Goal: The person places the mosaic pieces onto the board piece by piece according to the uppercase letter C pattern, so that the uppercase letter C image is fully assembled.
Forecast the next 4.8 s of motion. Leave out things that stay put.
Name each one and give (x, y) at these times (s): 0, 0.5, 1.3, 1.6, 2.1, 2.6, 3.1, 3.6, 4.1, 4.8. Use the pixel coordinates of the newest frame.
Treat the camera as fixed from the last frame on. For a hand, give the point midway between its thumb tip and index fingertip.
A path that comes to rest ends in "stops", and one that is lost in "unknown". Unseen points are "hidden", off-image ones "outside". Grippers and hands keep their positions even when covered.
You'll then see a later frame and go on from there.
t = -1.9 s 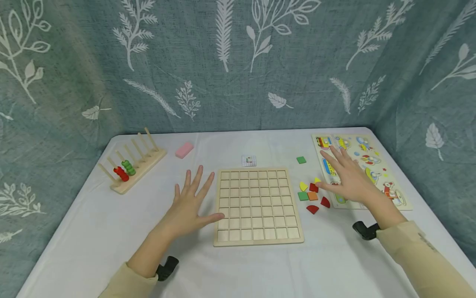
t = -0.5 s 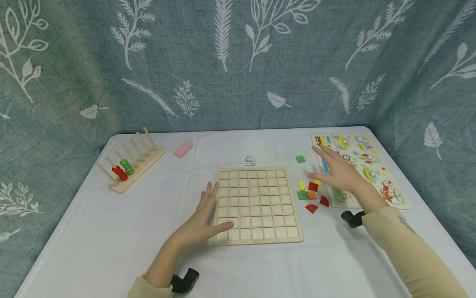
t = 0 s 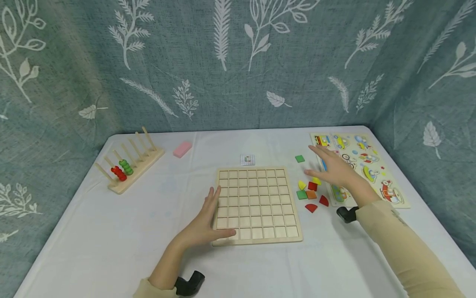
right hand: (296, 158) (293, 158) (291, 156) (292, 157) (293, 163) (292, 174) (291, 181) (290, 184) stops

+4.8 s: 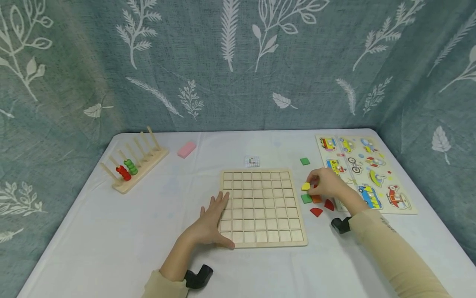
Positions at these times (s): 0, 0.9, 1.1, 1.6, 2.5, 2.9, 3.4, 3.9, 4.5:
yellow quarter-circle mosaic piece: (306, 187) (298, 182) (296, 182) (289, 182) (267, 178) (261, 181) (251, 183) stops
right hand: (296, 187) (288, 183) (286, 182) (278, 182) (259, 179) (252, 181) (243, 182) stops

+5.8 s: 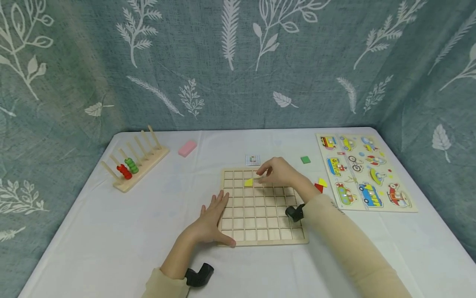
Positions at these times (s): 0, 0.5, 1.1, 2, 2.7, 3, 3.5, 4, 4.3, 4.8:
red square mosaic piece: (319, 187) (319, 187) (319, 187) (319, 187) (318, 187) (318, 187) (318, 186) (315, 184) (310, 184) (299, 183)
right hand: (248, 177) (258, 174) (278, 178) (302, 186) (306, 187) (306, 187) (306, 187) (304, 184) (299, 184) (288, 183)

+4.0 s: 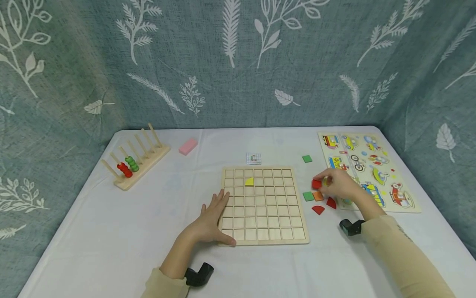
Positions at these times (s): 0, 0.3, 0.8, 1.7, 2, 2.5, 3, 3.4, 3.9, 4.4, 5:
red square mosaic piece: (317, 184) (312, 183) (300, 182) (278, 178) (272, 178) (264, 178) (259, 181) stops
right hand: (305, 183) (300, 183) (289, 182) (266, 178) (261, 178) (254, 178) (250, 179) (250, 180) (249, 180) (250, 180) (254, 181)

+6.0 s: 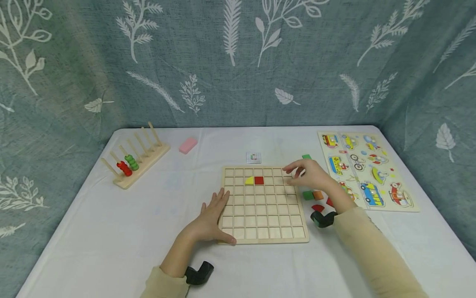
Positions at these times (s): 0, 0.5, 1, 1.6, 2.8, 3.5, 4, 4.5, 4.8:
yellow quarter-circle mosaic piece: (328, 182) (328, 182) (328, 182) (328, 182) (327, 180) (327, 181) (324, 181) (316, 180) (313, 179)
right hand: (275, 174) (291, 176) (305, 178) (313, 180) (313, 181) (312, 181) (308, 181) (302, 180) (298, 179)

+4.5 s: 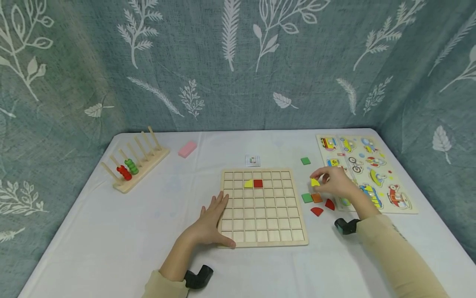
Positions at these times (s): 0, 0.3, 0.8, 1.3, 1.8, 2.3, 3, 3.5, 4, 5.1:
yellow quarter-circle mosaic piece: (315, 182) (311, 181) (302, 179) (292, 178) (283, 177) (272, 178) (267, 182) stops
right hand: (300, 183) (297, 182) (288, 180) (279, 177) (270, 177) (260, 179) (256, 182) (256, 183) (256, 183) (266, 174)

